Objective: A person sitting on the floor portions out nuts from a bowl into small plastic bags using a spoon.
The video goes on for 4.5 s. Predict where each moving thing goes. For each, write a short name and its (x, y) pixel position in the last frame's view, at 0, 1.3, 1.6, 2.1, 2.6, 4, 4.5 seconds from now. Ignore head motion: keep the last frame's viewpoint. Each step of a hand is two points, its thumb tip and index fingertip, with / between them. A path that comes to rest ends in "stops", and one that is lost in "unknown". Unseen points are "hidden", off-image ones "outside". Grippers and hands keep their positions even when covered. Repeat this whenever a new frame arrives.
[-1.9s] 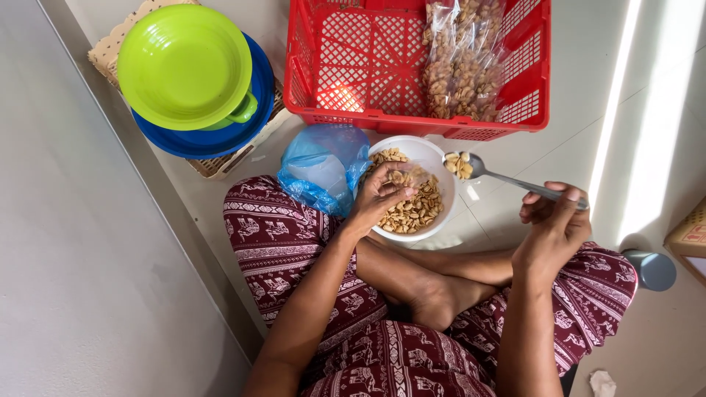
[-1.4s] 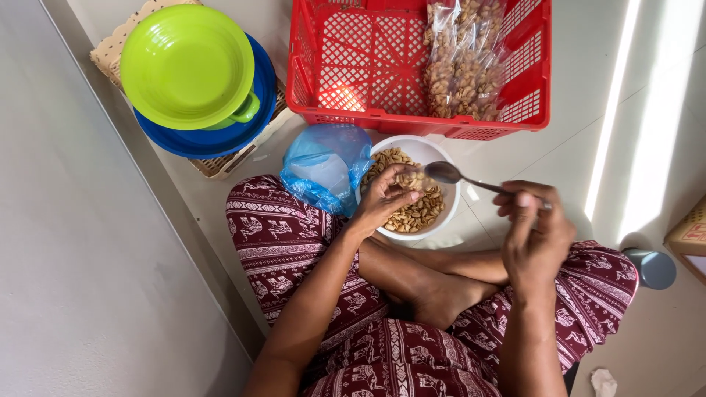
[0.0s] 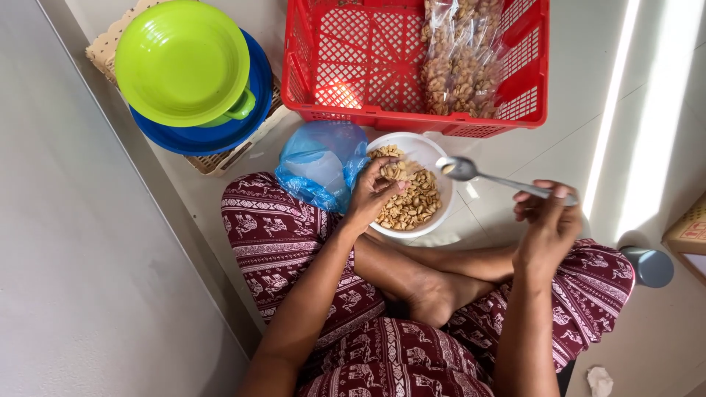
metal spoon: (505, 182) (448, 196) (448, 190) (458, 189) stops
small clear plastic bag: (398, 171) (401, 172) (409, 175) (412, 185) (471, 77) (467, 95) (467, 95)
left hand: (405, 185)/(400, 161) (402, 174)/(404, 162) (409, 182)/(412, 163) (415, 192)/(420, 179) (409, 177)/(417, 158) (397, 234)/(396, 241) (342, 182)/(317, 146)
right hand: (562, 188)/(538, 185) (486, 188)/(469, 193) (501, 188)/(524, 178) (417, 184)/(425, 173) (476, 73)/(479, 66) (518, 193)/(530, 175) (495, 222)/(503, 203)

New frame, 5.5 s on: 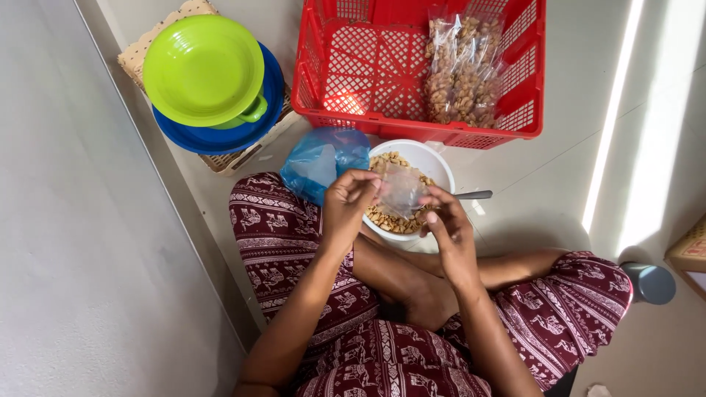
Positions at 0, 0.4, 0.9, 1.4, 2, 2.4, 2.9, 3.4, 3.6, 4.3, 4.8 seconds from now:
metal spoon: (461, 196) (461, 196) (461, 196) (461, 196) (461, 196) (448, 192) (445, 198) (438, 202) (449, 205) (468, 202) (468, 200)
small clear plastic bag: (399, 190) (395, 191) (317, 160) (332, 162) (409, 210) (407, 199) (405, 195) (403, 192) (402, 192) (408, 199) (412, 200)
small clear plastic bag: hidden (401, 191) (398, 182) (338, 139) hidden hidden hidden hidden hidden hidden hidden
left hand: (377, 184)/(378, 177) (366, 186)/(368, 181) (303, 161)/(290, 144) (317, 167)/(318, 156) (405, 215)/(414, 205) (412, 203)/(407, 201) (403, 194)/(401, 192) (400, 192)/(402, 189) (400, 190)/(401, 186) (403, 192)/(403, 191) (406, 194)/(409, 189)
right hand: (430, 213)/(430, 186) (423, 180)/(421, 183) (414, 182)/(419, 168) (376, 156)/(370, 137) (409, 208)/(416, 205) (476, 191)/(487, 183) (477, 195)/(462, 199) (463, 202)/(449, 204) (484, 204)/(467, 204) (519, 198)/(496, 202) (513, 198)/(491, 203)

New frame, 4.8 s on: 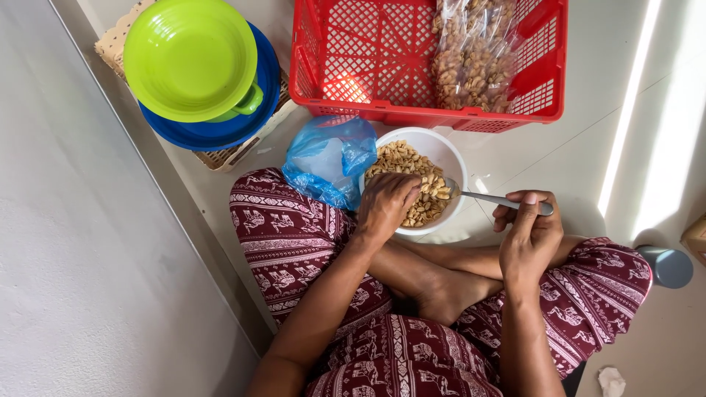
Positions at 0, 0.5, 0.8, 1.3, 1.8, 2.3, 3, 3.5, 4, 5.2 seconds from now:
metal spoon: (488, 197) (472, 200) (466, 197) (480, 187) (473, 187) (522, 180) (460, 200) (519, 188) (473, 179) (508, 180)
small clear plastic bag: (422, 193) (427, 196) (425, 195) (423, 187) (418, 188) (407, 169) (390, 165) (408, 173) (413, 175) (398, 161)
left hand: (416, 187)/(419, 181) (420, 193)/(426, 180) (441, 211)/(437, 182) (425, 197)/(426, 160) (417, 188)/(422, 174) (397, 164)/(400, 149) (377, 157)/(377, 141) (401, 171)/(401, 154) (409, 171)/(412, 152) (396, 169)/(388, 146)
right hand: (536, 194)/(511, 199) (498, 195)/(486, 202) (495, 197)/(488, 200) (511, 183)/(511, 180) (498, 193)/(501, 190) (587, 184)/(563, 179) (493, 198)/(480, 198) (589, 199)/(562, 198) (511, 175)/(503, 177) (568, 188)/(546, 189)

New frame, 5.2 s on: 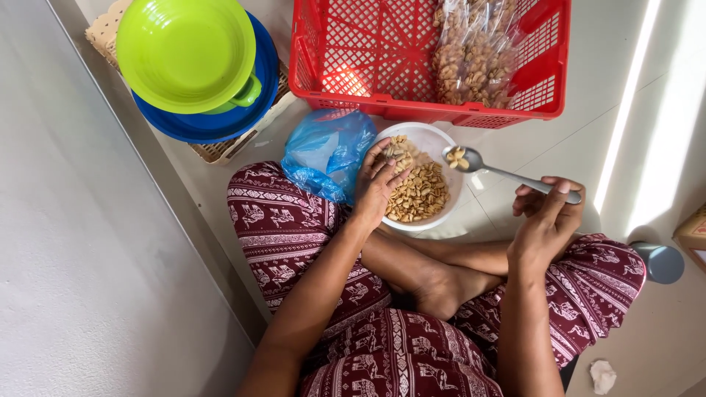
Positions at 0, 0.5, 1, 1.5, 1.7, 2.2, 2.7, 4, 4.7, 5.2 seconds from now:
metal spoon: (510, 175) (477, 172) (506, 171) (462, 185) (457, 185) (467, 183) (491, 164) hidden (453, 187) (453, 187)
small clear plastic bag: (398, 156) (409, 165) (411, 163) (406, 159) (406, 158) (398, 153) (403, 157) (417, 171) (529, 95) (505, 99)
left hand: (396, 163)/(388, 141) (410, 168)/(411, 146) (407, 165)/(409, 145) (403, 164)/(398, 144) (404, 163)/(399, 145) (391, 157)/(386, 138) (398, 166)/(391, 147) (415, 174)/(416, 157) (405, 165)/(410, 150) (403, 165)/(408, 150)
right hand: (570, 185)/(547, 185) (518, 173)/(506, 175) (565, 184)/(544, 176) (492, 185)/(503, 180) (496, 189)/(516, 173) (510, 185)/(495, 182) (539, 181)/(527, 175) (429, 176)/(448, 149) (542, 90)/(540, 88) (515, 110)/(525, 110)

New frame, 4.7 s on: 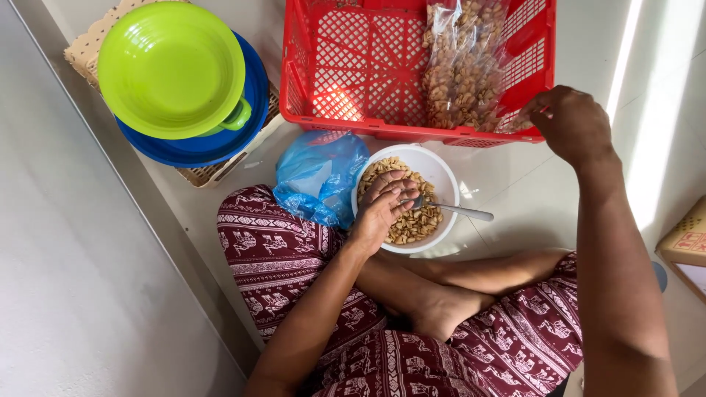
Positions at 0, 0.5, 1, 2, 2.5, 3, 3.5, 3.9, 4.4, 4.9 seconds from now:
small clear plastic bag: (518, 121) (494, 120) (481, 112) hidden hidden hidden hidden hidden hidden hidden
small clear plastic bag: hidden hidden hidden hidden hidden hidden (316, 185) (297, 170) (314, 191) (377, 206)
left hand: (398, 191)/(402, 175) (396, 190)/(401, 174) (406, 199)/(410, 184) (320, 180)/(315, 170) (316, 179)/(310, 164) (318, 177)/(318, 169) (320, 177)/(325, 172) (283, 170)/(276, 162) (312, 183)/(319, 179) (386, 209)/(385, 208)
right hand: (531, 116)/(528, 114) (504, 130)/(513, 130) (537, 137)/(531, 124) (548, 231)/(537, 226) (545, 233)/(532, 229) (544, 234)/(530, 230) (544, 234)/(529, 229) (541, 233)/(527, 229) (524, 231)/(515, 223) (482, 211)/(460, 208)

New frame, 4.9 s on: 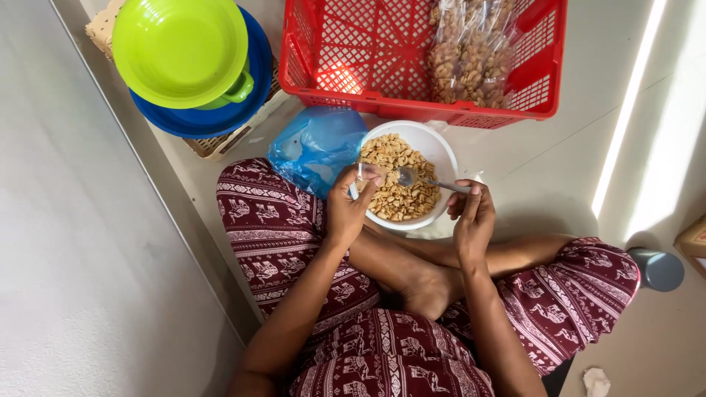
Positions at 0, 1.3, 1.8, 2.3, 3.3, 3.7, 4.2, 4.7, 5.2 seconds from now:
metal spoon: (437, 183) (477, 185) (466, 187) (471, 189) (461, 197) (462, 190) (454, 190) (453, 191) (445, 191)
small clear plastic bag: (370, 176) (398, 185) (394, 187) (400, 188) (396, 191) (407, 190) (398, 185) stops
left hand: (378, 180)/(378, 178) (398, 184)/(402, 178) (394, 182)/(396, 179) (395, 184)/(398, 179) (389, 178)/(391, 175) (409, 193)/(412, 179) (401, 191)/(380, 146) (407, 196)/(406, 159) (404, 191)/(403, 166)
right hand: (479, 186)/(457, 184) (554, 185)/(526, 182) (541, 184)/(512, 183) (550, 189)/(520, 186) (530, 196)/(503, 197) (525, 194)/(499, 191) (505, 195)/(479, 194) (504, 206)/(480, 197) (487, 201)/(467, 196)

